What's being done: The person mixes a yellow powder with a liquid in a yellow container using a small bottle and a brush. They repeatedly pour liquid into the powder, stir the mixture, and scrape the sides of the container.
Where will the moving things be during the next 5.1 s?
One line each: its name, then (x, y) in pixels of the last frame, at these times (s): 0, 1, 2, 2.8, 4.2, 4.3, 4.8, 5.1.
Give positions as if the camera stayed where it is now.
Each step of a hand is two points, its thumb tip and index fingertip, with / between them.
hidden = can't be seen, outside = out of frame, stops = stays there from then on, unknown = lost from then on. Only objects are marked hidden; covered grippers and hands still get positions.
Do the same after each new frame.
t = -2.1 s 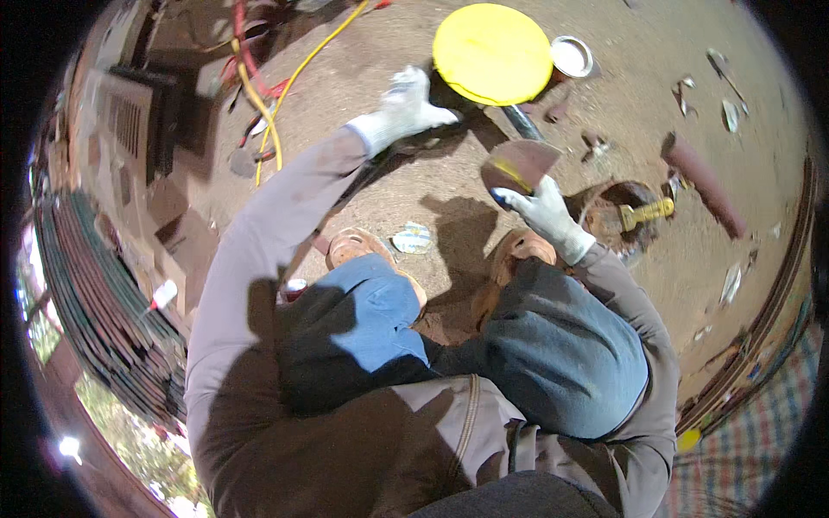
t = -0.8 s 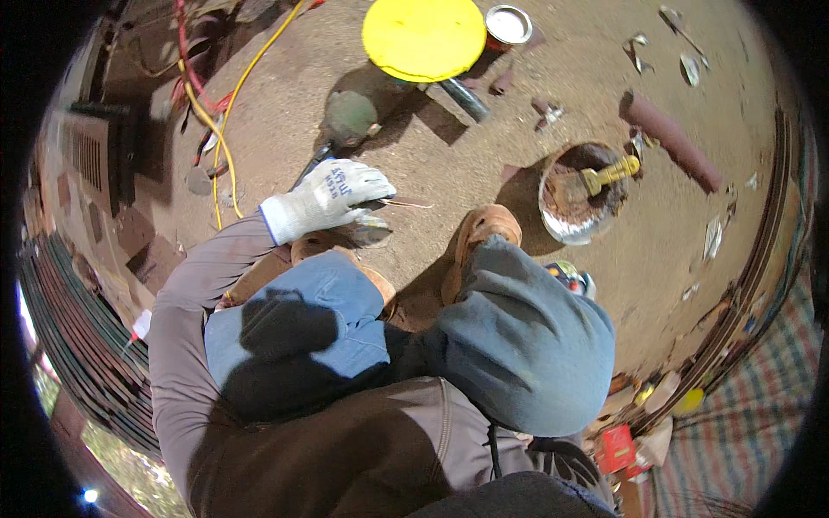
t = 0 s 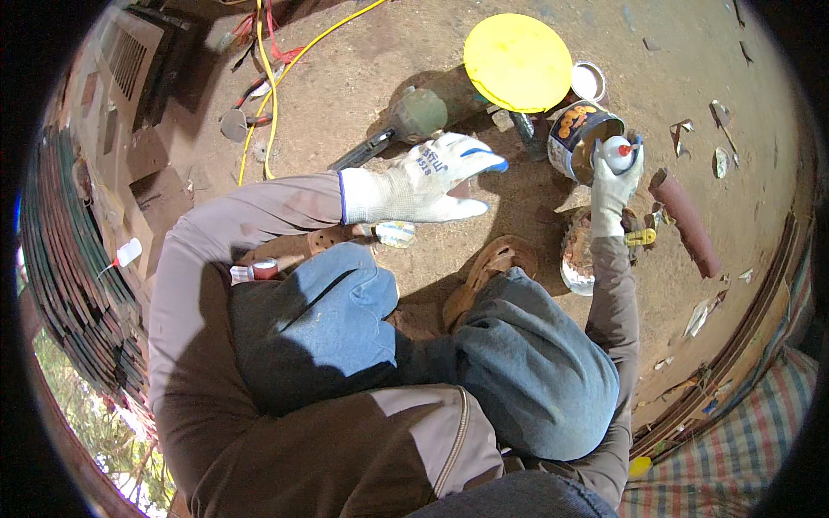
white squeeze bottle with red nozzle: (618, 154) (501, 195) (508, 197) (515, 145) (562, 169) (568, 169) (513, 143) (507, 138)
left hand: (477, 210)/(498, 163) (492, 194)/(505, 189) (507, 203)/(517, 189) (373, 147)/(375, 124) (383, 148)/(387, 130) (383, 147)/(387, 130) (382, 143)/(388, 125) (376, 146)/(381, 128)
right hand: (597, 146)/(639, 135) (514, 201)/(525, 200) (486, 213)/(527, 166) (501, 159)/(536, 124) (547, 181)/(583, 153) (553, 179)/(589, 153) (500, 158)/(534, 127) (494, 151)/(530, 120)

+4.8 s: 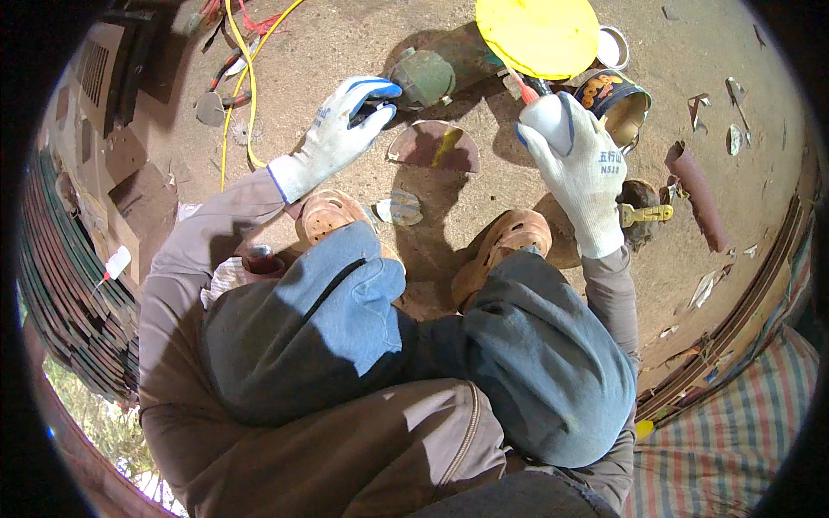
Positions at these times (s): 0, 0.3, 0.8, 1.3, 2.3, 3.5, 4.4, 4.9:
white squeeze bottle with red nozzle: (545, 118) (539, 111) (505, 184) (510, 203) stops
open tin can of yellowish powder: (613, 106) (613, 106) (613, 106) (606, 109) (610, 129) (538, 138) (413, 142) (395, 135)
left hand: (386, 111)/(392, 90) (378, 115)/(384, 94) (473, 210)/(490, 141) (483, 199)/(524, 189) (577, 130)/(569, 73) (519, 162)/(516, 97) (386, 134)/(384, 95) (362, 136)/(361, 93)
right hand: (525, 132)/(564, 99) (519, 123)/(559, 90) (490, 203)/(511, 160) (599, 124)/(626, 103) (621, 139)/(629, 135) (512, 183)/(530, 169) (571, 95)/(571, 75) (536, 86)/(535, 66)

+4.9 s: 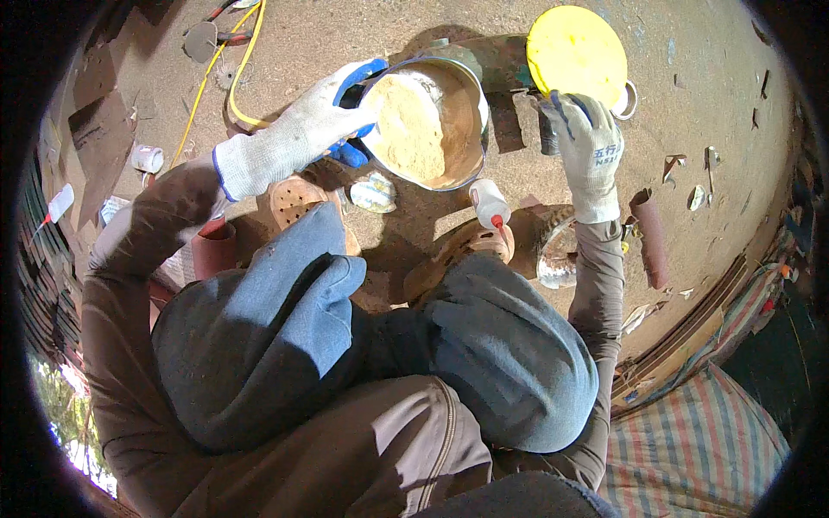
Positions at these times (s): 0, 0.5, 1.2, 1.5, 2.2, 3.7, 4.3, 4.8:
open tin can of yellowish powder: (422, 123) (411, 122) (388, 87) (390, 88) (391, 79) (384, 60) (370, 43) (413, 72)
yellow grinder disc: (576, 57) (578, 50) (577, 55) (577, 55) (576, 59) (570, 73) stops
left hand: (374, 112)/(382, 67) (363, 112)/(373, 68) (329, 88)/(332, 48) (331, 87)/(334, 48) (331, 82)/(335, 43) (319, 52)/(318, 24) (305, 47)/(311, 22) (353, 67)/(349, 28)
right hand: (551, 113)/(558, 97) (532, 76)/(548, 62) (527, 111)/(554, 70) (531, 102)/(539, 59) (530, 104)/(554, 50) (549, 129)/(557, 78) (518, 142)/(553, 96) (565, 151)/(598, 132)

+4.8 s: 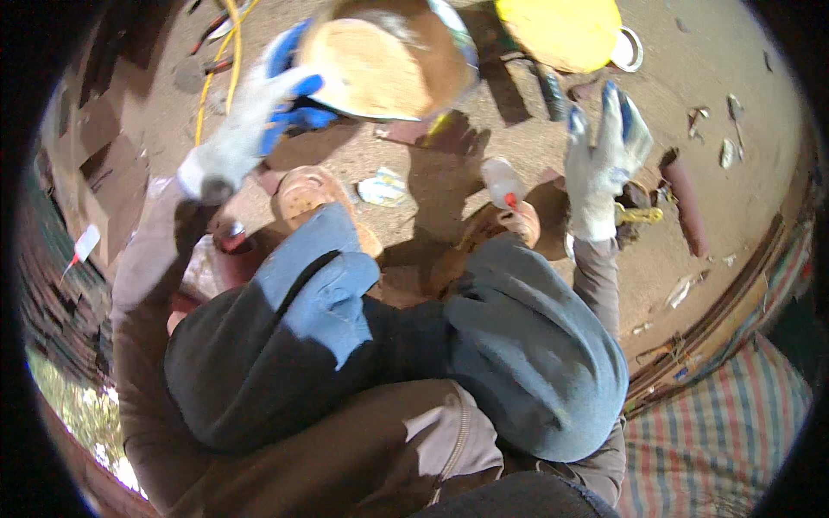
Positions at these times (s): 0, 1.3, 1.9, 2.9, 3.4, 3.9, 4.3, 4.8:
open tin can of yellowish powder: (386, 58) (456, 99) (447, 92) (447, 91) (443, 91) (440, 91) (421, 64) (353, 13)
left hand: (318, 67)/(313, 31) (394, 106)/(392, 58) (383, 99)/(379, 55) (381, 96)/(379, 54) (375, 98)/(375, 54) (371, 97)/(369, 53) (348, 85)/(344, 42) (283, 31)/(300, 32)
right hand: (573, 113)/(604, 86) (593, 92)/(596, 83) (587, 82)/(587, 74) (549, 77)/(585, 64) (568, 117)/(583, 59) (571, 88)/(556, 49) (568, 95)/(565, 39) (603, 87)/(618, 33)

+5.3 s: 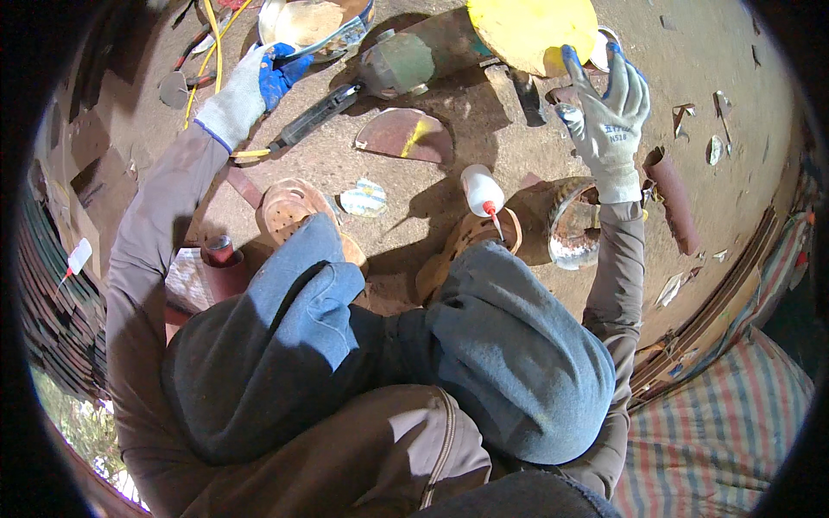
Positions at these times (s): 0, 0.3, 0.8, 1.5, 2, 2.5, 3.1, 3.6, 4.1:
white squeeze bottle with red nozzle: (482, 192) (482, 192) (482, 192) (482, 192) (485, 187) (552, 177) (563, 189) (599, 156) (603, 130)
left hand: (279, 44)/(291, 42) (291, 41)/(300, 38) (280, 49)/(292, 46) (258, 60)/(272, 54) (281, 72)/(278, 62) (472, 103)/(530, 53) (492, 102)/(549, 68) (361, 86)/(382, 38) (354, 218)/(366, 204)
right hand: (559, 100)/(563, 56) (552, 100)/(561, 53) (492, 94)/(492, 35) (568, 133)/(577, 98) (465, 207)/(489, 160) (519, 183)/(568, 150) (526, 194)/(577, 164) (574, 161)/(623, 129) (587, 142)/(620, 99)

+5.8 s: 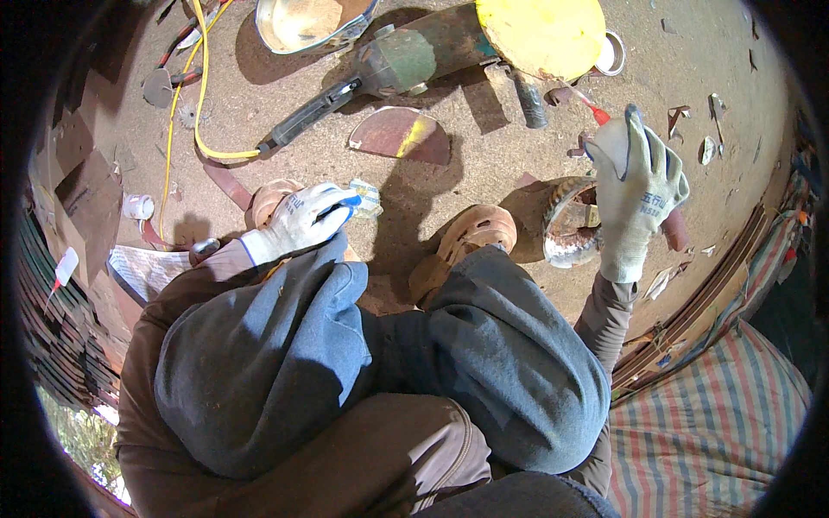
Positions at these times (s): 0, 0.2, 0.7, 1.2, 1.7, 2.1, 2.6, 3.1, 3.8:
white squeeze bottle with red nozzle: hidden (609, 135) (599, 125) (602, 127) (587, 109) (604, 126) (588, 102) (598, 111) (584, 72)

